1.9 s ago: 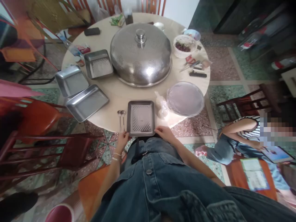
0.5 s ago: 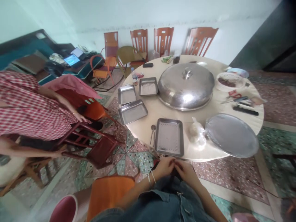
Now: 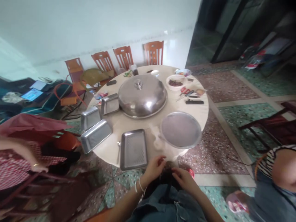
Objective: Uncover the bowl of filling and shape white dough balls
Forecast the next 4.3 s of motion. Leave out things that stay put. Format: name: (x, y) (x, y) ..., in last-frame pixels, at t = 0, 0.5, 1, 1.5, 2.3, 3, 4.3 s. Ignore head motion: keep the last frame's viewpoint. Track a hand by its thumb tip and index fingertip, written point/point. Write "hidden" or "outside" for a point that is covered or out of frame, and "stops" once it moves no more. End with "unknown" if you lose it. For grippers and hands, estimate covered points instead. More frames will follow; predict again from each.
left hand: (168, 161)/(167, 159) (260, 141)/(253, 141) (278, 81)/(273, 83) outside/(294, 49) outside outside outside
right hand: (171, 173)/(171, 171) (250, 144)/(245, 143) (268, 99)/(264, 101) (286, 67)/(283, 70) outside/(294, 41) outside outside

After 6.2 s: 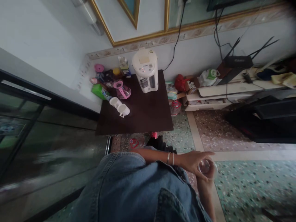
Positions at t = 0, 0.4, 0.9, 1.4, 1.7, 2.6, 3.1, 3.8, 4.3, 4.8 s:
small clear cup: (206, 166) (192, 144) (224, 153) outside hidden hidden hidden hidden hidden hidden
left hand: (207, 185)/(217, 155) (199, 149)/(199, 141) (224, 161)/(229, 153) outside unknown
right hand: (194, 164)/(200, 154) (187, 144)/(192, 139) (233, 169)/(233, 168) outside unknown

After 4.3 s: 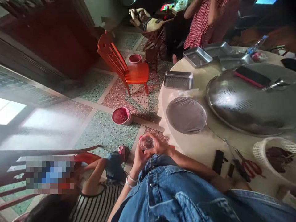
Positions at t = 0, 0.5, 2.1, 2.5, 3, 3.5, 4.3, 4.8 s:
small clear cup: (148, 143) (142, 101) (180, 66) (184, 68) stops
clear plastic bag of white dough: hidden (179, 98) (179, 98) (182, 96) (182, 91) (179, 89) (183, 76) (183, 76)
shallow ridged metal tray: (179, 80) (179, 80) (178, 73) (177, 77) (179, 75) stops
left hand: (151, 148)/(146, 137) (141, 98)/(143, 95) (183, 61)/(185, 62) (179, 67)/(180, 69) (180, 87)/(182, 90) (176, 86)/(178, 88) unknown
right hand: (145, 142)/(143, 137) (139, 97)/(143, 92) (172, 69)/(173, 73) (180, 89)/(181, 93) (183, 83)/(184, 86) (170, 100)/(171, 103) unknown

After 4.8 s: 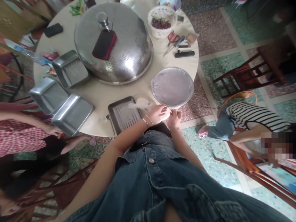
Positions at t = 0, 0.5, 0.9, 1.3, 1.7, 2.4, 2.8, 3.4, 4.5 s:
plastic film bowl cover: (173, 87) (171, 85) (167, 78) (171, 74) stops
clear plastic bag of white dough: (142, 105) (142, 105) (142, 105) (142, 105) (142, 107) (146, 109) (148, 109) (148, 108) (146, 111)
right hand: (173, 107)/(173, 106) (174, 82)/(175, 83) (170, 59)/(172, 60) (180, 49)/(183, 49) (149, 103)/(151, 101) (150, 99)/(151, 97) (152, 107)/(154, 105) (155, 111)/(156, 109) (154, 117)/(154, 115)

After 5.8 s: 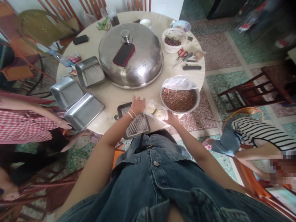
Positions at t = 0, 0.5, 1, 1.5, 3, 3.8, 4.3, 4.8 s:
clear plastic bag of white dough: (155, 111) (155, 111) (151, 110) (152, 105) (156, 110) (155, 109) (154, 109) (155, 112)
left hand: (146, 107)/(145, 101) (143, 107)/(141, 101) (149, 104)/(148, 101) (149, 100)/(147, 97) (139, 128)/(137, 126) (160, 116)/(158, 112) (152, 117)/(149, 114) (157, 121)/(155, 117)

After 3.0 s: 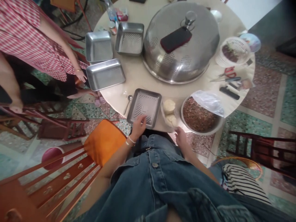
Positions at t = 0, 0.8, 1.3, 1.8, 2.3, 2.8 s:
left hand: (146, 120)/(145, 117) (171, 121)/(171, 116) (163, 117)/(162, 112) (165, 123)/(165, 118) (162, 117)/(161, 112) (167, 116)/(166, 112)
right hand: (174, 129)/(176, 127) (174, 117)/(175, 114) (173, 119)/(174, 116) (173, 115)/(173, 113) (171, 119)/(174, 116) (167, 112)/(169, 110)

